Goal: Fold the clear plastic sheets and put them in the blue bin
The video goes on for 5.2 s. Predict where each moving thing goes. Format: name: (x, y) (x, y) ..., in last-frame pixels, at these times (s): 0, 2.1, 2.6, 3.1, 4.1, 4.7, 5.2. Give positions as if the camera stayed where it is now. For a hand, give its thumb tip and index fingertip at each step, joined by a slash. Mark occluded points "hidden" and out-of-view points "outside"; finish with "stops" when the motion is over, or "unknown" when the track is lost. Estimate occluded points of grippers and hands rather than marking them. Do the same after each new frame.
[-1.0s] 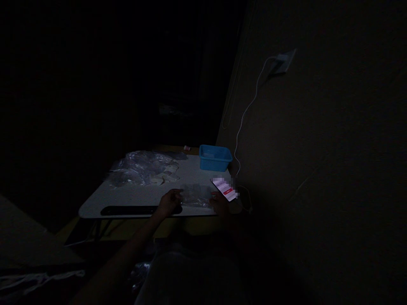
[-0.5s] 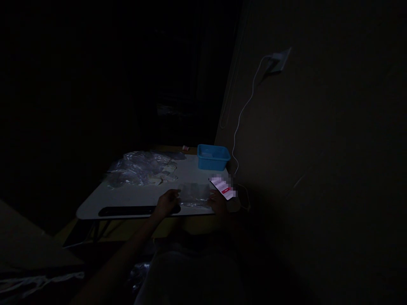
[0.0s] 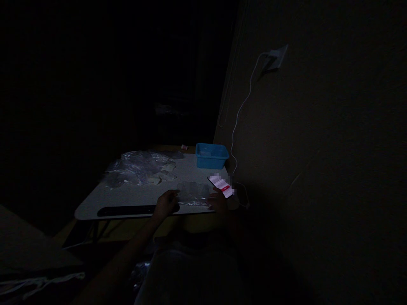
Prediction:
left hand: (177, 198)/(179, 193) (177, 198)/(178, 194) (177, 198)/(179, 194) (177, 198)/(179, 194) (181, 193)/(184, 191) (193, 198)/(188, 187) (194, 199)/(187, 187)

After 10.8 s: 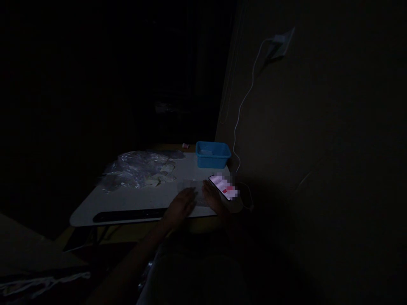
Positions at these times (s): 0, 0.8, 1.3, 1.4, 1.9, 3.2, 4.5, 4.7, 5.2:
clear plastic sheet: (194, 191) (191, 202) (193, 192) (193, 188) (188, 194) stops
left hand: (193, 202)/(196, 191) (189, 218)/(196, 210) (191, 186)/(192, 189) (187, 179)/(185, 185) (175, 182)/(175, 178) (182, 191)/(179, 182) stops
right hand: (202, 192)/(198, 187) (210, 187)/(208, 180) (214, 179)/(201, 183) (212, 177)/(199, 185) (202, 183)/(202, 181) (193, 190)/(194, 181) (196, 187)/(199, 182) (194, 190)/(194, 180) (193, 189)/(196, 182)

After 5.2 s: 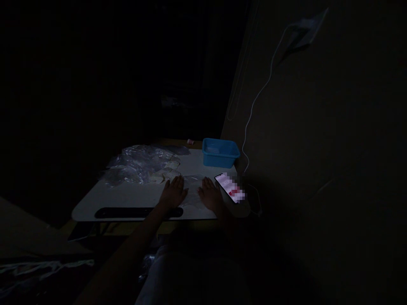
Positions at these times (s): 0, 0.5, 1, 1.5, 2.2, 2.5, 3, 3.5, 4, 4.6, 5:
right hand: (198, 188)/(202, 180) (196, 191)/(197, 181) (200, 187)/(202, 179) (197, 190)/(198, 181) (196, 190)/(199, 181) (197, 190)/(199, 181) (205, 185)/(206, 177) (199, 190)/(200, 181) (210, 188)/(206, 182) (210, 187)/(206, 179) (199, 190)/(199, 180)

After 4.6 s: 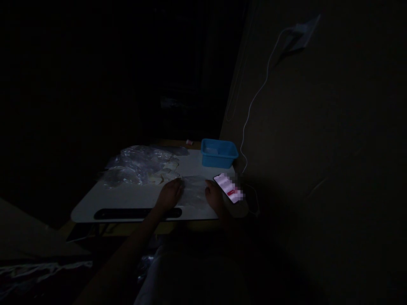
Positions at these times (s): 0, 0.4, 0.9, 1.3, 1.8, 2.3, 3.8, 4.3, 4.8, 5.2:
right hand: (208, 188)/(204, 180) (197, 191)/(197, 181) stops

